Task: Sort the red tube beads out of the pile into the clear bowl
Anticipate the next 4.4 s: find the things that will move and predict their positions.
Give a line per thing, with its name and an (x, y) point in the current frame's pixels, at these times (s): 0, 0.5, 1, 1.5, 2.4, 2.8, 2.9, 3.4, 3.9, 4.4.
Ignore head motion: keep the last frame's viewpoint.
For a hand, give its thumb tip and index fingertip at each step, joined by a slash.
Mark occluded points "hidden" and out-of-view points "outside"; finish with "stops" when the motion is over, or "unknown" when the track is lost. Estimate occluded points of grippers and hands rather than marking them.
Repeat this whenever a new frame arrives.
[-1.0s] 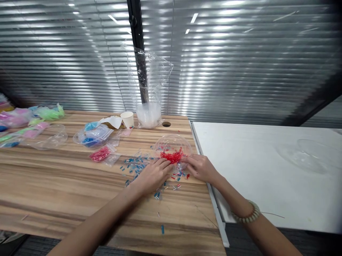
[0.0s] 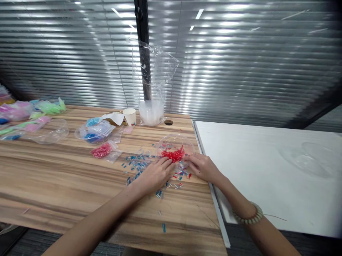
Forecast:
clear plastic bowl with red beads: (174, 149) (174, 150) (174, 151) (174, 151) (179, 148) (176, 151) (174, 154) (171, 158) stops
left hand: (172, 175)/(176, 165) (171, 176)/(176, 164) (171, 176)/(175, 165) (172, 174)/(175, 166) (170, 162)/(172, 160) (171, 168)/(176, 164) (169, 166)/(174, 162) (167, 170)/(171, 168) (168, 171)/(168, 171) (167, 172)/(171, 171)
right hand: (189, 162)/(183, 161) (188, 162)/(182, 161) (187, 163)/(182, 160) (188, 162)/(181, 161) (193, 162)/(185, 161) (190, 166)/(184, 167) (189, 168)/(184, 169) (189, 171)/(184, 175) stops

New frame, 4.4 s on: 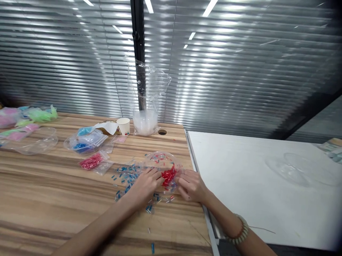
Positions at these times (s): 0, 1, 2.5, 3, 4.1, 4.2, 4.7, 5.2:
clear plastic bowl with red beads: (161, 171) (164, 167) (169, 163) (167, 166) (167, 166) (166, 168) stops
left hand: (159, 184)/(163, 183) (162, 178)/(164, 178) (158, 171)/(161, 176) (158, 172)/(161, 177) (157, 170)/(161, 172) (159, 172)/(163, 172) (161, 176)/(167, 175) (156, 171)/(160, 174)
right hand: (180, 182)/(176, 187) (181, 180)/(175, 182) (182, 175)/(180, 181) (181, 180)/(177, 182) stops

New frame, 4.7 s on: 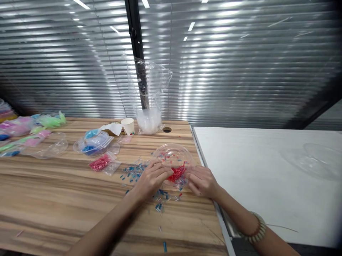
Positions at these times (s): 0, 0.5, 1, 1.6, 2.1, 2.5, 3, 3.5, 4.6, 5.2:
clear plastic bowl with red beads: (173, 164) (171, 165) (171, 164) (172, 163) (185, 151) (191, 146) (188, 147) (183, 154) stops
left hand: (168, 174)/(174, 173) (163, 170)/(167, 173) (160, 169)/(164, 169) (163, 169)/(168, 169) (152, 159)/(152, 166) (175, 186)/(177, 185) (174, 183)/(175, 186) (168, 178)/(170, 179) (177, 180)/(180, 180) (176, 182)/(177, 183)
right hand: (189, 178)/(185, 181) (189, 179)/(184, 181) (188, 178)/(185, 179) (189, 177)/(184, 179) (200, 167)/(195, 170) (204, 162)/(198, 164) (203, 163)/(198, 166) (199, 167)/(195, 172) (199, 165)/(194, 168) (198, 166)/(194, 171)

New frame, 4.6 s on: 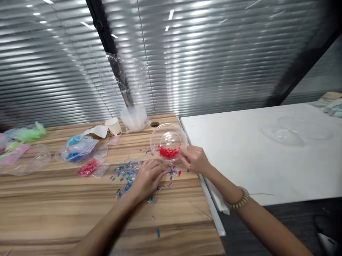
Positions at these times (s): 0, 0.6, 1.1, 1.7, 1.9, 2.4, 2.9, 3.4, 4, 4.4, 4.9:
clear plastic bowl with red beads: (169, 143) (168, 144) (168, 144) (168, 144) (166, 146) (163, 149) (167, 146) (168, 143) (168, 145) (168, 146) (165, 146)
left hand: (165, 171)/(168, 170) (165, 173)/(167, 174) (164, 173)/(167, 174) (160, 170)/(164, 172) (154, 165)/(160, 165) (156, 163)/(159, 162) (172, 180)/(169, 181) (170, 184)/(169, 185) (170, 183)/(170, 184) (166, 176)/(168, 179) (161, 170)/(163, 171)
right hand: (184, 153)/(181, 157) (183, 154)/(181, 159) (183, 154)/(182, 159) (183, 155)/(180, 159) (182, 155)/(180, 161) (180, 158)/(179, 164) (183, 156)/(180, 161) (184, 154)/(181, 158) (184, 156)/(179, 160) (184, 155)/(179, 159) (182, 158)/(179, 163)

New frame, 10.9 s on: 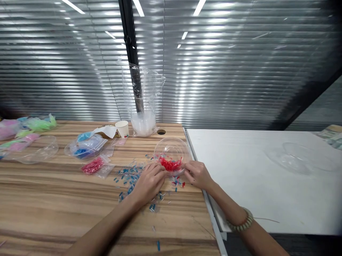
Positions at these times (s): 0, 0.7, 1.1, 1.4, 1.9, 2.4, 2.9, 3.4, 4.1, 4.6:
left hand: (165, 176)/(170, 174) (164, 176)/(170, 174) (165, 177)/(170, 176) (165, 177)/(171, 175) (166, 178)/(171, 176) (166, 180)/(172, 176) (167, 181)/(172, 176) stops

